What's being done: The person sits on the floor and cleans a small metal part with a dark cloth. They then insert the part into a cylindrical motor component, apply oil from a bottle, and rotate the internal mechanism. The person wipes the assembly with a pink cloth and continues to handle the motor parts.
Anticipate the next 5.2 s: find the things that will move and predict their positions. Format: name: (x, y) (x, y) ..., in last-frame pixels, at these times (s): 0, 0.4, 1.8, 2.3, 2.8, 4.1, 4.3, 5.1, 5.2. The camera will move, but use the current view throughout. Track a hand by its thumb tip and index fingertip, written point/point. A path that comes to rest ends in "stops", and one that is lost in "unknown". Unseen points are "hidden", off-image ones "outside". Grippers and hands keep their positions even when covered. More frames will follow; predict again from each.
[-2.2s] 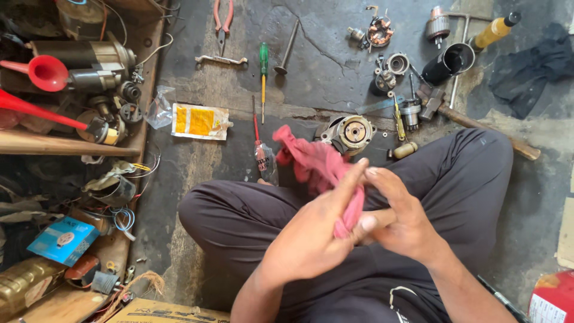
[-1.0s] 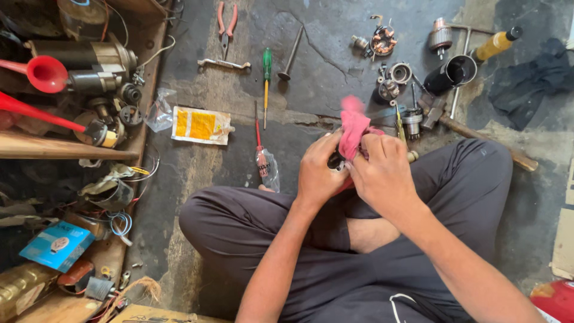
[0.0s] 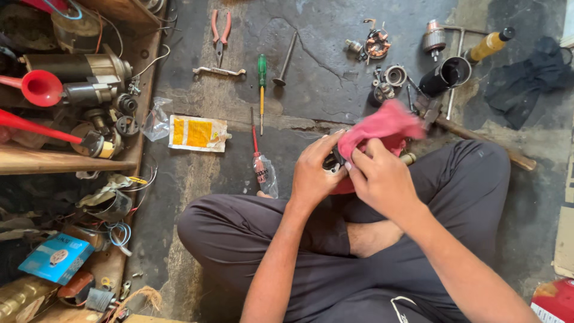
pink cloth: (378, 133) (363, 147) (373, 146) (394, 162) (371, 152) (356, 130) (355, 127) (365, 131) (362, 130)
metal starter motor housing: (335, 158) (338, 155) (345, 145) (349, 149) (345, 149) (345, 147) (344, 147) stops
right hand: (355, 163)/(359, 159) (371, 174)/(367, 161) (358, 171)/(358, 162) (405, 156)/(403, 143) (360, 165)/(369, 153) (369, 145)/(364, 131) (369, 155)/(371, 143) (349, 158)/(351, 149) (354, 151)/(355, 143)

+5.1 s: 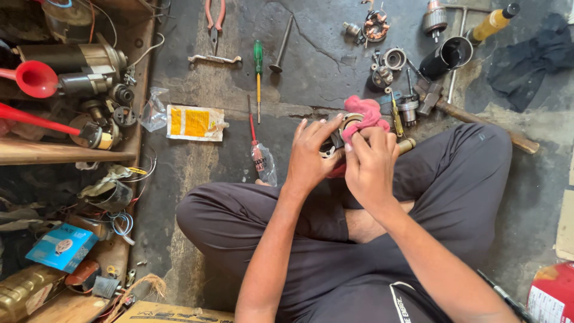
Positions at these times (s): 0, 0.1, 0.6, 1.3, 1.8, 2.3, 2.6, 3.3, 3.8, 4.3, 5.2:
pink cloth: (364, 118) (362, 118) (361, 119) (369, 119) (376, 132) (364, 126) (367, 134) (327, 207) stops
metal starter motor housing: (341, 136) (338, 136) (337, 141) (339, 139) (350, 135) (341, 138) (339, 137) (339, 132) (339, 134) (343, 138) (348, 127)
left hand: (345, 151)/(340, 115) (346, 152)/(340, 115) (349, 151)/(340, 117) (350, 153)/(344, 112) (348, 153)/(341, 114) (348, 155)/(342, 115) (348, 154)/(341, 116) (342, 148)/(328, 116) (340, 151)/(329, 116) (341, 153)/(331, 120) (348, 145)/(338, 110)
right hand: (347, 146)/(349, 137) (352, 138)/(353, 130) (346, 142)/(351, 137) (351, 150)/(360, 134) (375, 135)/(381, 134) (366, 160)/(364, 149) (360, 176)/(363, 174) (279, 82)/(279, 76) (242, 66)/(245, 69) (249, 81)/(252, 78) (425, 123)/(423, 118)

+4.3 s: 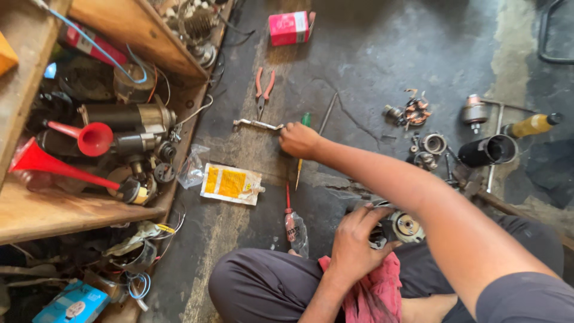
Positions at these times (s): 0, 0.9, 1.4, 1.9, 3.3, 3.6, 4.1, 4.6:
metal starter motor housing: (399, 229) (406, 219) (404, 220) (404, 224) stops
wooden-handled hammer: (511, 211) (511, 211) (511, 211) (511, 211) (511, 211) (511, 211) (511, 211) (567, 201)
pinion gear drive shaft: (463, 197) (463, 197) (463, 197) (463, 197) (463, 197) (463, 197) (463, 197) (492, 212)
left hand: (396, 244)/(388, 210) (407, 239)/(399, 203) (412, 251)/(417, 201) (412, 249)/(415, 205) (411, 249)/(416, 202) (397, 251)/(392, 184) (351, 189)/(341, 166) (358, 192)/(347, 169)
right hand: (288, 146)/(291, 143) (486, 223)/(482, 216) (474, 252)/(466, 260) (416, 236)/(414, 225) (432, 220)/(433, 216) (431, 214)/(435, 209) (448, 174)/(454, 161) (488, 200)/(499, 185)

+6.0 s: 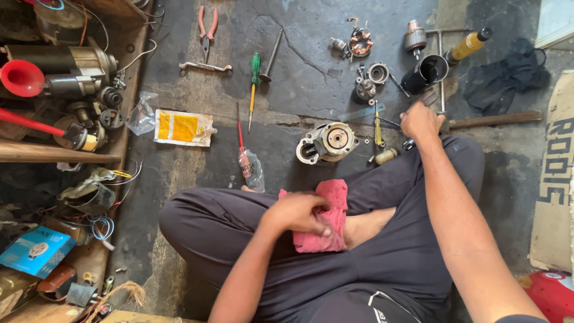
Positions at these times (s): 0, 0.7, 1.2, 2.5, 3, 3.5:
pink cloth: (323, 220) (345, 210) (345, 183) (344, 193) (349, 202) (344, 197)
left hand: (326, 233)/(327, 207) (352, 201)/(349, 197) (355, 194)/(348, 190) (352, 188)/(352, 194) (349, 187)/(345, 190) (350, 189)/(350, 191)
right hand: (401, 115)/(411, 112) (401, 119)/(413, 121) (402, 114)/(406, 106) (358, 203)/(359, 186) (362, 199)/(376, 211) (369, 188)/(359, 180)

